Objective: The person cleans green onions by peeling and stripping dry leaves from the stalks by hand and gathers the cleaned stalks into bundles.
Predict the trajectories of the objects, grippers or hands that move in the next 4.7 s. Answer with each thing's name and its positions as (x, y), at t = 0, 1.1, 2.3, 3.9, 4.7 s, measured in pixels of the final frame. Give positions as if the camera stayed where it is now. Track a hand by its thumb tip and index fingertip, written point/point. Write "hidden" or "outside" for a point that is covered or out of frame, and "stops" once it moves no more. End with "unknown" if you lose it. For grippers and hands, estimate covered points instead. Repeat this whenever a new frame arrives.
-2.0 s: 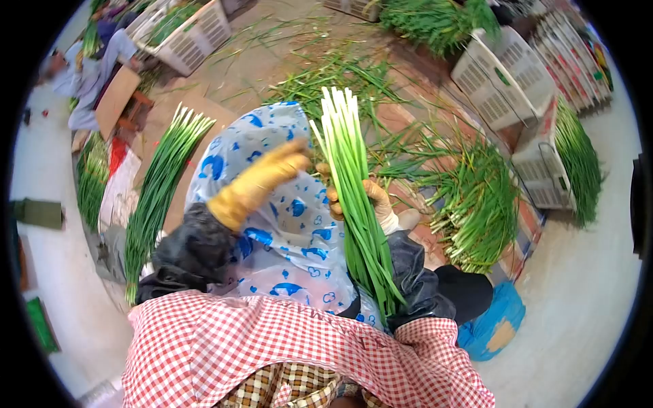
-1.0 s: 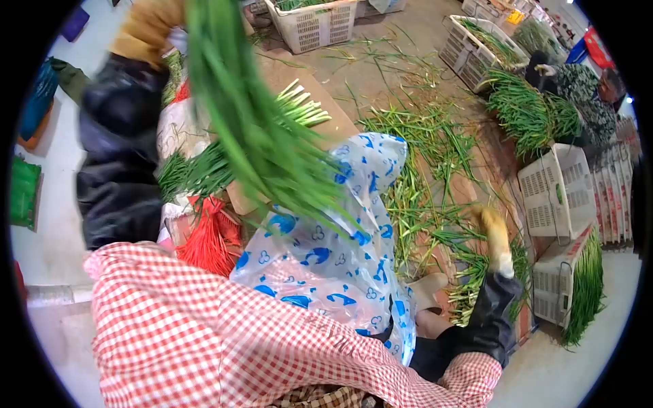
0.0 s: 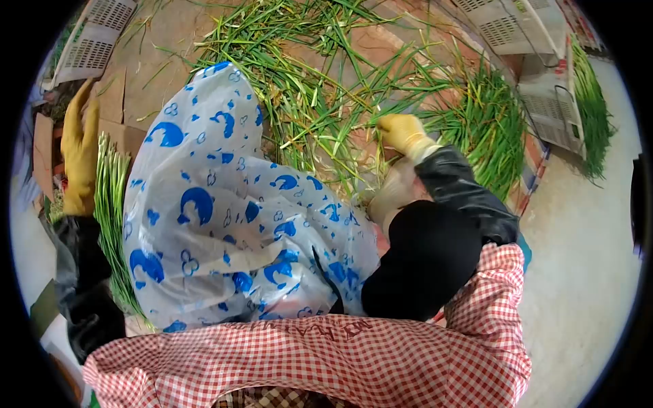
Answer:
small bunch of peeled green onions: hidden (312, 35) (311, 24) (260, 26) (355, 11)
left hand: (93, 104)/(91, 82) (342, 14)/(353, 3) (323, 13)/(321, 17) (267, 38)/(269, 42) (364, 20)/(367, 27)
right hand: (381, 131)/(383, 126) outside (326, 38)/(322, 44) (450, 73)/(452, 74) (389, 28)/(387, 32)

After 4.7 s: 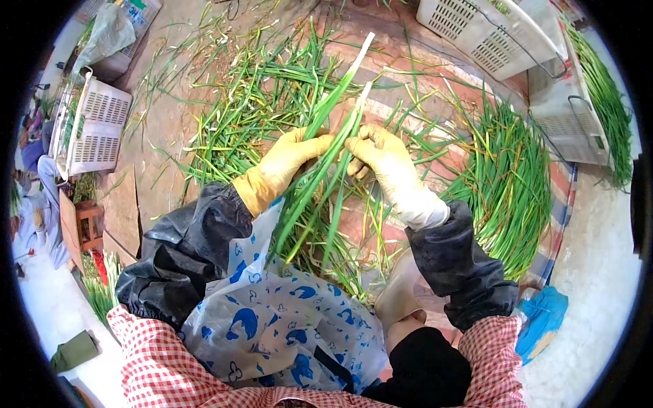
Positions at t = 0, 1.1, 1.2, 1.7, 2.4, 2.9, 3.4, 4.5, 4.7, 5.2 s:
small bunch of peeled green onions: (318, 128) (290, 121) (312, 126) (338, 154) (314, 173) (313, 174) (314, 189) (361, 217) (345, 221) (300, 197)
left hand: (327, 139)/(337, 139) (300, 141)/(307, 143) (325, 153)/(328, 147) (364, 157)/(364, 156) (335, 169)/(342, 188) (329, 173)/(332, 180) (335, 186)/(340, 194) (338, 216)/(342, 187) (363, 222)/(366, 220) (321, 170)/(328, 166)
right hand: (353, 141)/(354, 144) (401, 147)/(398, 150) (390, 149)/(384, 153) (418, 132)/(410, 139) (359, 152)/(353, 155) (340, 197)/(346, 198) (386, 143)/(377, 143) (374, 188)/(363, 193) (383, 180)/(370, 180) (406, 164)/(401, 159)

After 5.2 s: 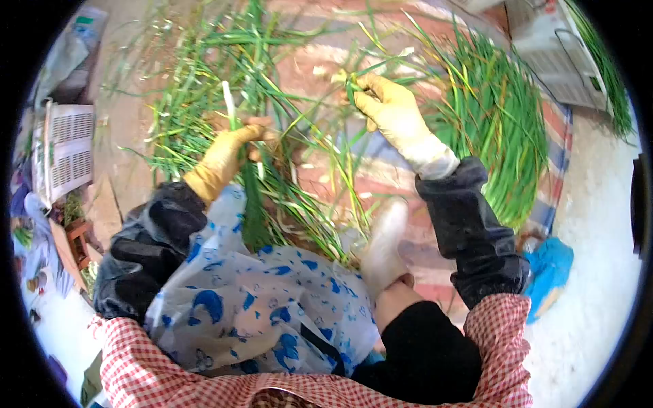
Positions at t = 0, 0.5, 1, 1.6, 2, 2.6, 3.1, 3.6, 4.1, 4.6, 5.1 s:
small bunch of peeled green onions: (245, 163) (252, 166) (246, 181) (244, 185) (236, 182) (259, 192) (254, 199) (255, 203) (258, 205) (235, 171) (287, 161)
left hand: (261, 129)/(272, 123) (279, 145)/(289, 152) (274, 158)/(272, 163) (268, 161)/(270, 165) (257, 151)/(265, 161) (279, 171)/(283, 181) (278, 176)/(282, 183) (275, 184)/(280, 201) (281, 177)/(286, 190) (270, 156)/(262, 123) (315, 157)/(318, 158)
right hand: (358, 102)/(352, 98) (339, 63)/(328, 63) (342, 101)/(353, 88) (371, 119)/(367, 144) (362, 109)/(357, 113) (389, 80)/(383, 87) (386, 81)/(386, 84) (366, 117)/(363, 118) (320, 147)/(316, 154) (332, 139)/(328, 141) (418, 169)/(425, 179)

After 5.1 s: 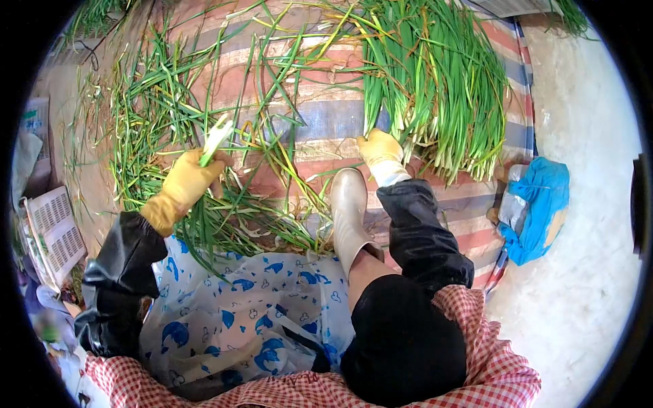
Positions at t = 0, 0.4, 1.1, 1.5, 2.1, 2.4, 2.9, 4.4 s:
small bunch of peeled green onions: (202, 178) (278, 190) (245, 199) (218, 203) (176, 190) (223, 190) (226, 177) (207, 185)
left hand: (224, 165)/(230, 164) (293, 161)/(298, 167) (256, 175)/(257, 174) (226, 173)/(232, 172) (187, 164)/(191, 162) (244, 188)/(233, 153) (243, 156)/(249, 140) (221, 167)/(222, 151)
right hand: (354, 134)/(368, 141) (296, 156)/(295, 175) (435, 95)/(435, 97) (298, 138)/(300, 120) (348, 139)/(346, 138) (245, 181)/(250, 174) (316, 173)/(319, 179) (342, 115)/(357, 111)

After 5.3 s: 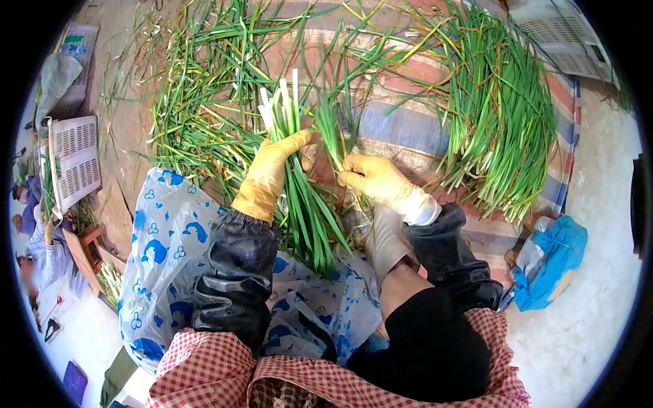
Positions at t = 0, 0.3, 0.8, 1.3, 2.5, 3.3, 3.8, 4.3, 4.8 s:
small bunch of peeled green onions: (291, 163) (316, 177) (281, 157) (272, 171) (290, 139) (259, 127) (347, 170) (358, 171) (342, 176)
left hand: (302, 133)/(307, 129) (321, 173)/(332, 149) (299, 138)/(305, 140) (284, 153)/(293, 149) (290, 103)/(293, 102) (284, 102)/(302, 98) (371, 148)/(369, 150) (363, 125)/(377, 141) (369, 138)/(371, 146)
right hand: (343, 172)/(346, 176) (349, 197)/(355, 192) (458, 161)/(469, 161) (407, 137)/(397, 145) (378, 164)/(378, 145) (441, 159)/(438, 155) (402, 132)/(406, 120) (371, 136)/(375, 136) (357, 156)/(358, 155)

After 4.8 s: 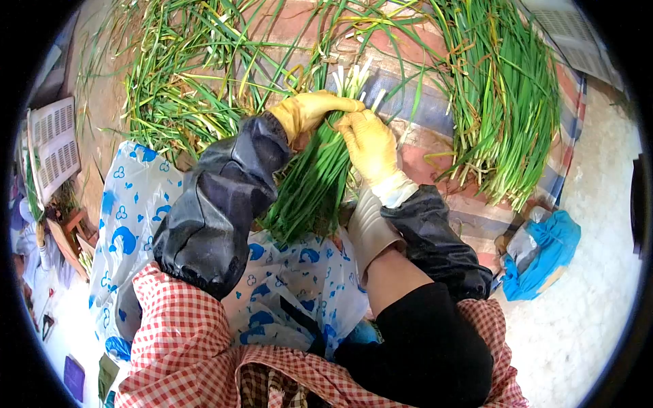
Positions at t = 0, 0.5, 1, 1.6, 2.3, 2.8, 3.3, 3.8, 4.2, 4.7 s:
small bunch of peeled green onions: (326, 148) (315, 111) (305, 114) (280, 101) (298, 87) (338, 120) (297, 142) (96, 151) (133, 257) (125, 223)
left hand: (359, 106)/(362, 115) (342, 69)/(342, 75) (337, 56)/(336, 59) (286, 33)/(288, 39) (311, 36)/(321, 44) (357, 86)/(354, 65) (316, 116)/(320, 104) (79, 91)/(100, 46) (90, 260)/(100, 159) (93, 188)/(119, 136)
right hand: (344, 126)/(345, 125) (304, 207)/(307, 202) (313, 113)/(320, 107) (318, 293)/(315, 292) (380, 114)/(383, 114) (374, 85)/(368, 89) (449, 142)/(455, 146) (454, 106)/(463, 95) unknown

